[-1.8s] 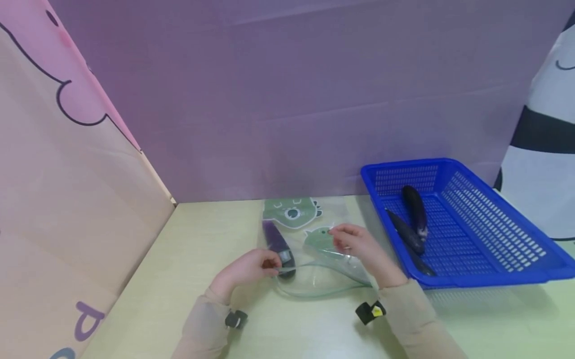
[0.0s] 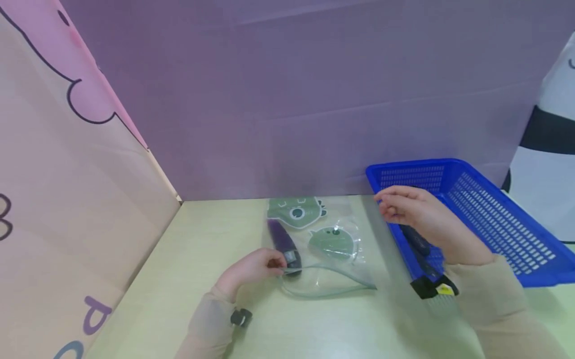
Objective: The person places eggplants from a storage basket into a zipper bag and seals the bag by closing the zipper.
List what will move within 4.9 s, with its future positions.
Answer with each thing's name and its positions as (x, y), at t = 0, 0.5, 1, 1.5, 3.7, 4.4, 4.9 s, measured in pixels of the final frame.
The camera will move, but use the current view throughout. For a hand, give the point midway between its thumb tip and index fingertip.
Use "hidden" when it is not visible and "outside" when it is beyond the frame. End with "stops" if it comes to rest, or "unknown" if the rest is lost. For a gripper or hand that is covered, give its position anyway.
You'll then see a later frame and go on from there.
right hand: (381, 199) (415, 188) (435, 191) (436, 191) (429, 207) (425, 213) (428, 219)

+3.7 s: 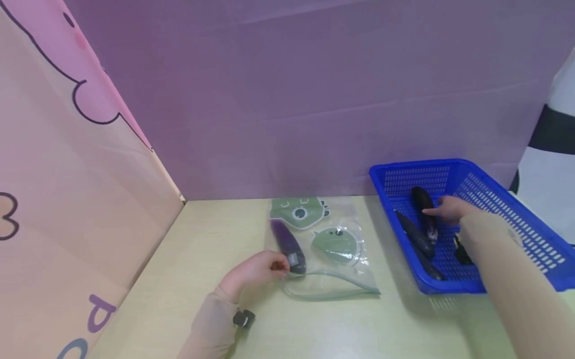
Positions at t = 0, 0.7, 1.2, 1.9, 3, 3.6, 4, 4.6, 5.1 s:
dark purple eggplant: (426, 212) (425, 215) (429, 218) (432, 206) (433, 197) (433, 194) (432, 191) (433, 184) (433, 180)
right hand: (434, 208) (429, 214) (433, 220) (432, 210) (433, 192) (434, 188) (434, 185) (437, 179) (438, 175)

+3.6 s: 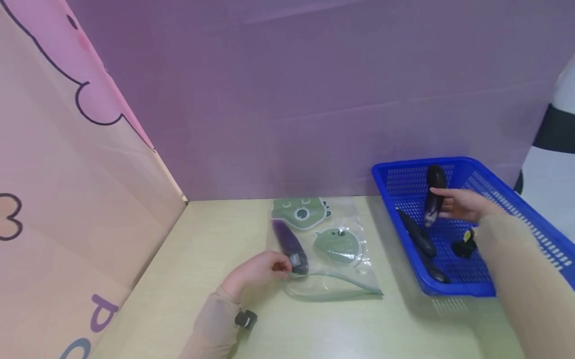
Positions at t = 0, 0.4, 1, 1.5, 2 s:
dark purple eggplant: (435, 194) (434, 191) (435, 184) (435, 181) hidden
right hand: (436, 189) (436, 186) (439, 180) (440, 176) unknown

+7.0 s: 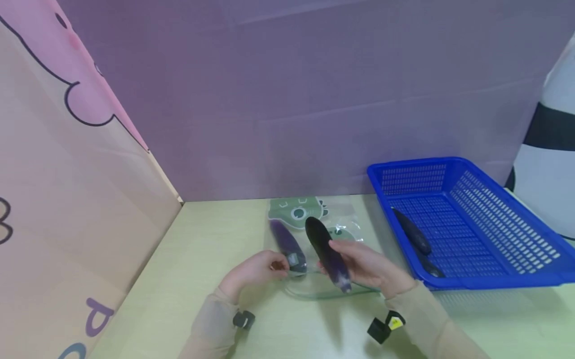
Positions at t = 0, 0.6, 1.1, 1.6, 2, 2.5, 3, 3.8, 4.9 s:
dark purple eggplant: (328, 253) (322, 275) (324, 289) (320, 288) (316, 291) (320, 289) (327, 279) (320, 273) (312, 263)
left hand: (290, 274) (289, 267) (288, 260) (288, 258) (287, 258) (286, 259) (286, 260) stops
right hand: (325, 249) (317, 269) (317, 283) (316, 283) (312, 279) (319, 281) (325, 270) (321, 262) (313, 258)

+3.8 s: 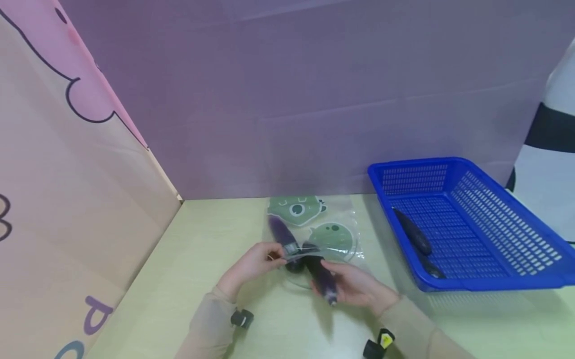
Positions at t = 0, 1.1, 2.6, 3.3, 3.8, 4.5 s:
dark purple eggplant: (319, 272) (311, 263) (302, 250) (296, 243) (294, 239) (290, 236)
right hand: (320, 261) (312, 257) (300, 246) (298, 240) (298, 234) (296, 233)

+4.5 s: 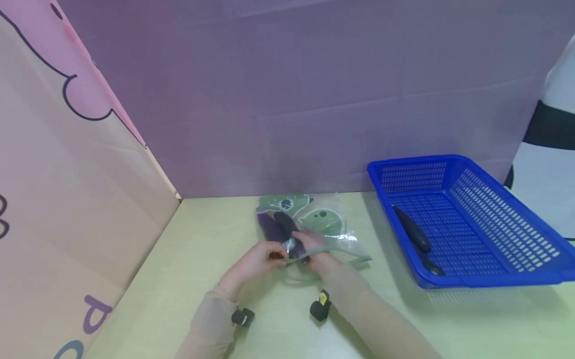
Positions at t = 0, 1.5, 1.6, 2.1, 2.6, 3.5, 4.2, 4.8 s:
right hand: (295, 232) (294, 237) (294, 238) (293, 241) (293, 241) (293, 239) (299, 257) (315, 272)

